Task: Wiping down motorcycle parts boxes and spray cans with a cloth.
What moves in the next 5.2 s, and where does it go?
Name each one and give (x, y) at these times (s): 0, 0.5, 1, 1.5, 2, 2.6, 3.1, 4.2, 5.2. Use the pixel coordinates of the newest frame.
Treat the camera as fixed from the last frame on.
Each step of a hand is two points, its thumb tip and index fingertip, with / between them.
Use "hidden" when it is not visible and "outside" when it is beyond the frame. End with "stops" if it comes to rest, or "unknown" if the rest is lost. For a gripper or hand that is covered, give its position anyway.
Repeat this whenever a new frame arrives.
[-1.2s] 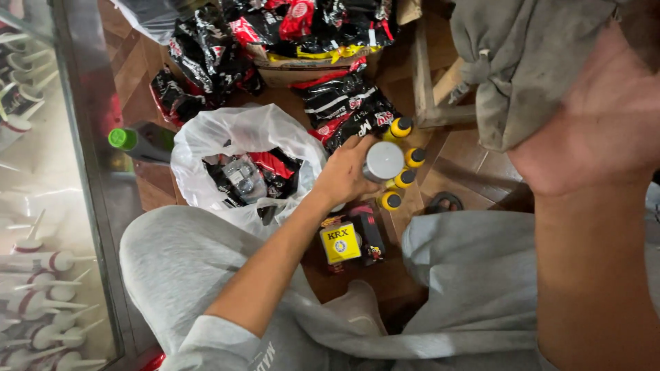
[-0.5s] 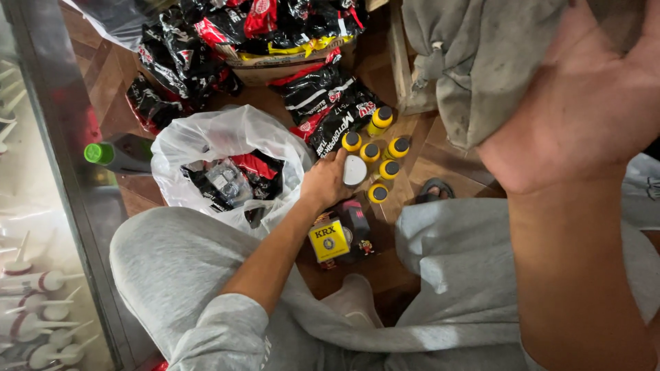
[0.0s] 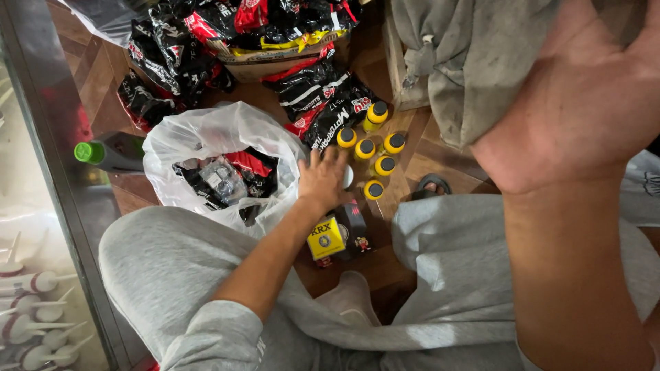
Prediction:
yellow bottle with black cap: (372, 191) (377, 200) (382, 210) (206, 150) (92, 172) (123, 168) (150, 170) (173, 125) (132, 133)
grey cloth: (476, 60) (453, 56) (421, 56) (331, 51) (150, 192) (187, 162) (179, 152) (216, 117) (189, 160)
left hand: (352, 195)/(346, 153) (366, 201)/(376, 186) (378, 202)/(393, 188) (109, 99)/(179, 75) outside/(19, 110) (8, 125)/(53, 106) (67, 113)/(108, 126) (108, 122)/(137, 72) (120, 111)/(118, 81)
right hand: outside outside outside (371, 34)/(341, 13) (175, 272)/(144, 210) (189, 211)/(178, 172) (181, 219)/(158, 168) (190, 154)/(187, 121) (193, 216)/(195, 176)

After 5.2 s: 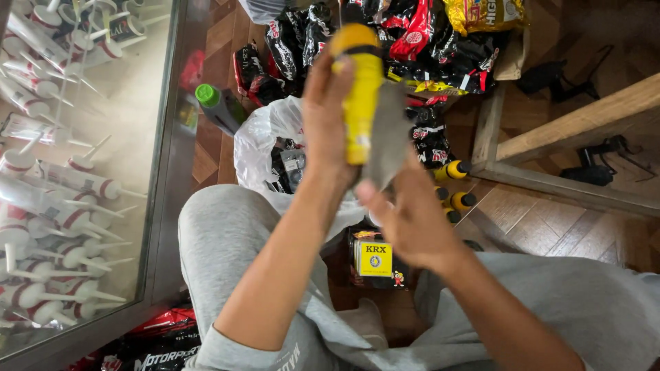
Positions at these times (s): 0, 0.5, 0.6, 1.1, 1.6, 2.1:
yellow bottle with black cap: (360, 91) (397, 99) (405, 101) (420, 107) (365, 77) (419, 106)
grey cloth: (389, 134) (424, 114) (430, 113) (445, 101) (379, 134) (450, 106)
left hand: (356, 69)/(353, 44) (390, 87)/(387, 69) (397, 90)/(395, 67) (403, 102)/(421, 86) (333, 58)/(350, 57) (391, 100)/(420, 89)
right hand: (373, 181)/(373, 148) (388, 160)/(399, 105) (400, 150)/(409, 99) (415, 142)/(426, 94) (354, 213)/(363, 157) (432, 142)/(426, 110)

